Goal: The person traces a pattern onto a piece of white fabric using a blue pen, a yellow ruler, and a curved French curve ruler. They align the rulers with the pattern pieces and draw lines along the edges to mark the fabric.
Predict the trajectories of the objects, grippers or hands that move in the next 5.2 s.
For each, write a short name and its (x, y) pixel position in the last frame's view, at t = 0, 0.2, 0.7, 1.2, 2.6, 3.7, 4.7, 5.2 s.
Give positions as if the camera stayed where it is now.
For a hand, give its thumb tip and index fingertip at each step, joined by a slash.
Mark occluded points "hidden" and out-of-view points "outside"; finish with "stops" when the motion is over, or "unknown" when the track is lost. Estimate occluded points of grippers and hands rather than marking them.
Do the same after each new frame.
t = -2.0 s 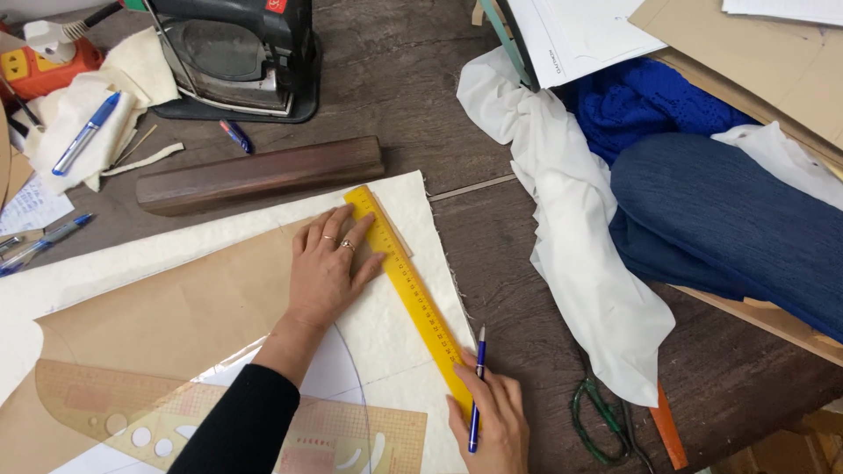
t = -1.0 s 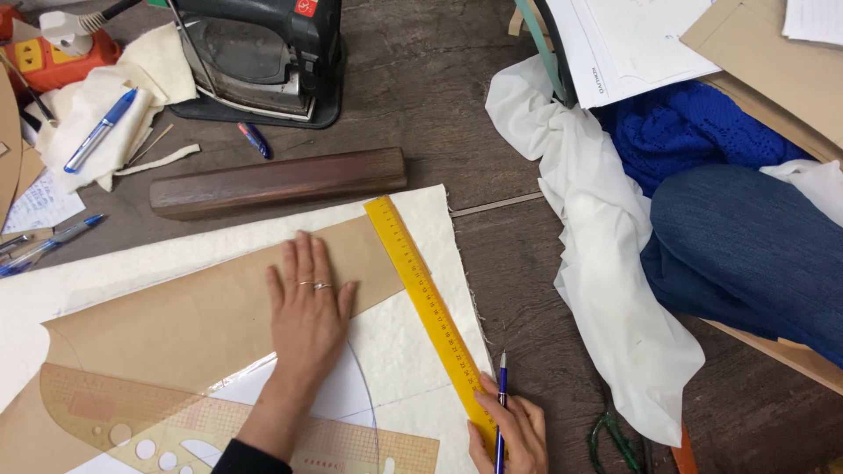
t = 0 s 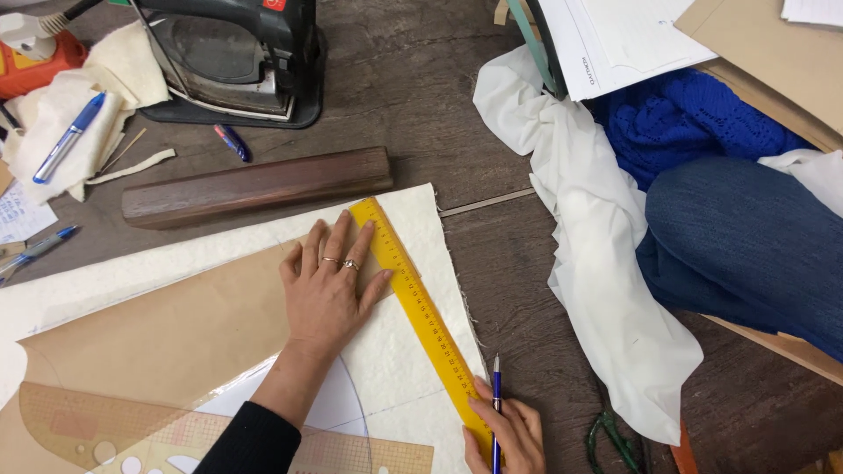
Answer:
dark blue pen with silver tip: (497, 419) (497, 417) (498, 413) (502, 410) (419, 231) (439, 254) (460, 280) (463, 283)
right hand: (467, 421)/(473, 401) (468, 420)/(474, 399) (470, 418)/(475, 398) (473, 414)/(479, 396) (399, 221)/(388, 215) (421, 244)/(411, 245) (441, 266)/(428, 271) (445, 273)/(433, 278)

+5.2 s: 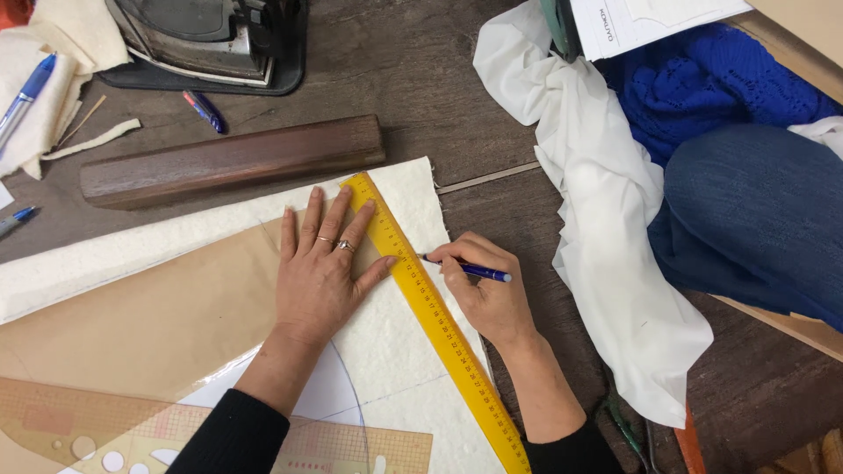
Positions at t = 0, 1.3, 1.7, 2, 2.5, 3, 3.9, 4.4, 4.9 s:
yellow straight ruler: (444, 333) (453, 348) (461, 373) (466, 380) (487, 413) outside outside outside outside
dark blue pen with silver tip: (465, 267) (535, 440) (536, 438) (536, 435) (556, 456) outside (315, 449) (324, 429) (329, 425)
translucent French curve ruler: (188, 433) (188, 433) (188, 433) (188, 433) (188, 433) (188, 433) (235, 454) (232, 450) (230, 449)
left hand: (394, 262)/(374, 204) (316, 428)/(303, 385) outside outside outside outside outside outside outside
right hand: (445, 256)/(433, 262) (492, 455)/(512, 415) (491, 458)/(508, 416) (500, 451)/(509, 418) (537, 462)/(532, 451) outside outside/(302, 467) (358, 467)/(310, 446) (363, 460)/(315, 439)

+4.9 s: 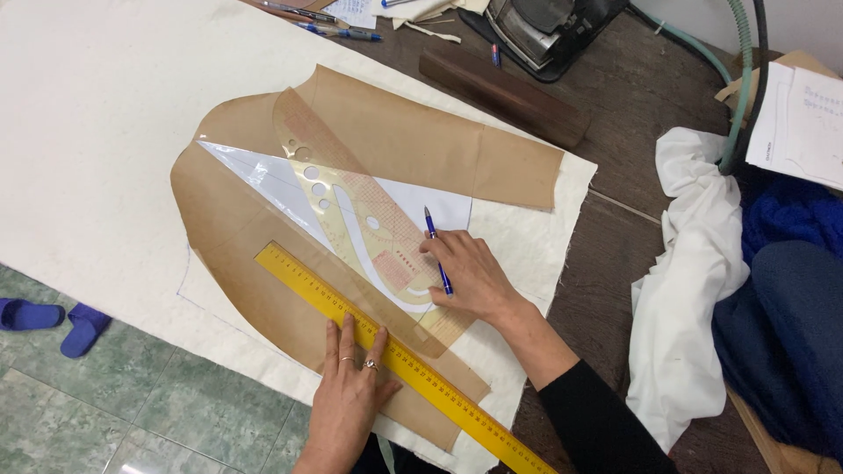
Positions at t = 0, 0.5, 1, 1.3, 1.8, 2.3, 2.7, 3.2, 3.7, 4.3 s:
yellow straight ruler: (400, 362) (412, 358) (411, 355) (413, 354) (413, 351) (415, 345) (412, 341) (411, 340) (412, 340) (406, 335)
dark blue pen with silver tip: (439, 252) (458, 236) (492, 415) (512, 430) (529, 437) (526, 443) (529, 436) (536, 432) stops
translucent French curve ruler: (366, 224) (377, 203) (384, 205) stops
left hand: (398, 385)/(383, 329) (395, 383)/(397, 323) (395, 388)/(377, 317) (395, 386)/(379, 314) (395, 385)/(379, 313) (394, 385)/(380, 312) (392, 387)/(392, 316) (394, 388)/(390, 316) (393, 387)/(395, 320) (395, 386)/(388, 315)
right hand: (435, 293)/(425, 252) (460, 262)/(443, 234) (470, 413)/(471, 400) (484, 429)/(491, 415) (504, 437)/(507, 417) (504, 441)/(505, 430) (506, 436)/(507, 421) (506, 434)/(515, 417) stops

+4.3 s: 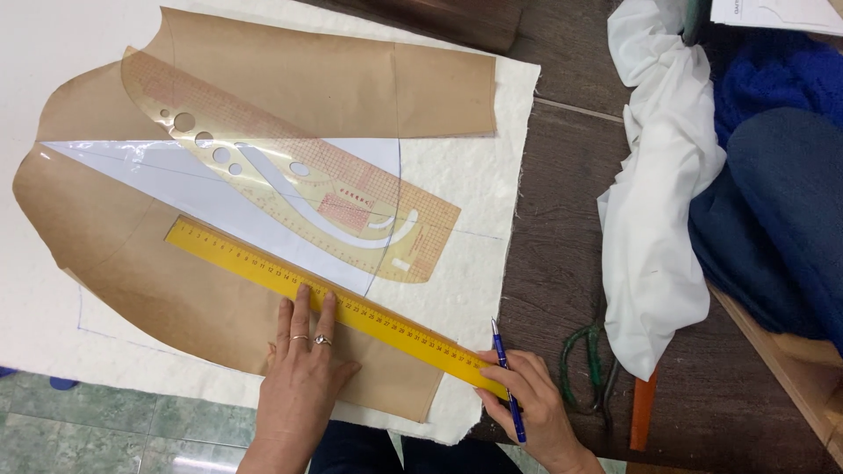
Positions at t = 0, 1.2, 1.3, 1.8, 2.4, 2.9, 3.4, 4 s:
dark blue pen with silver tip: (508, 382) (509, 382) (509, 381) (510, 382) (511, 381) (510, 380) (454, 384) (452, 384)
left hand: (357, 367)/(329, 296) (357, 366)/(328, 293) (357, 367)/(327, 293) (357, 367)/(328, 293) (358, 365)/(329, 292) (358, 366)/(328, 293) (357, 365)/(329, 294) (370, 329)/(328, 290)
right hand: (479, 388)/(484, 370) (480, 387)/(485, 369) (479, 388)/(485, 369) (480, 388)/(485, 369) (481, 387)/(486, 370) (480, 386)/(485, 368) (419, 406)/(431, 376) (416, 405)/(426, 376)

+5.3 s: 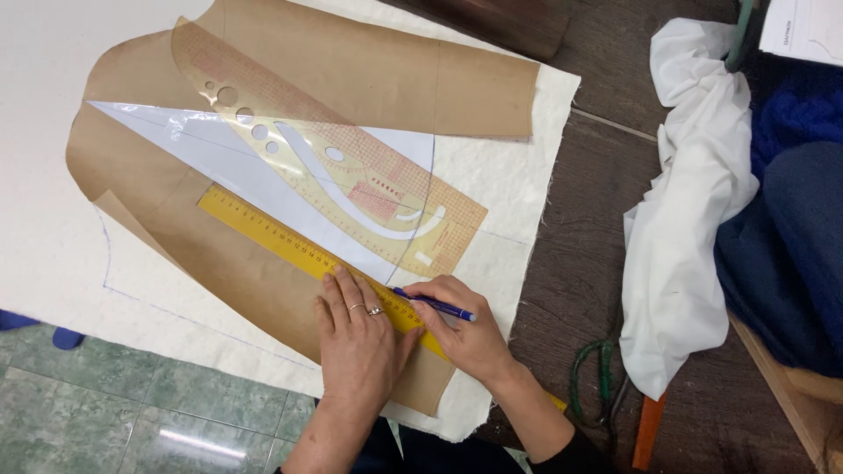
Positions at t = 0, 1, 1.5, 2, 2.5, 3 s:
dark blue pen with silver tip: (435, 304) (473, 315) (490, 328) (503, 336) (512, 341) (516, 344)
left hand: (420, 324)/(355, 273) (420, 327)/(356, 272) (420, 328)/(355, 271) (434, 337)/(359, 275) stops
right hand: (416, 304)/(406, 292) (455, 312)/(447, 311) (471, 323)/(464, 323) (483, 329)/(473, 334) (492, 335)/(483, 338) (496, 336)/(487, 340)

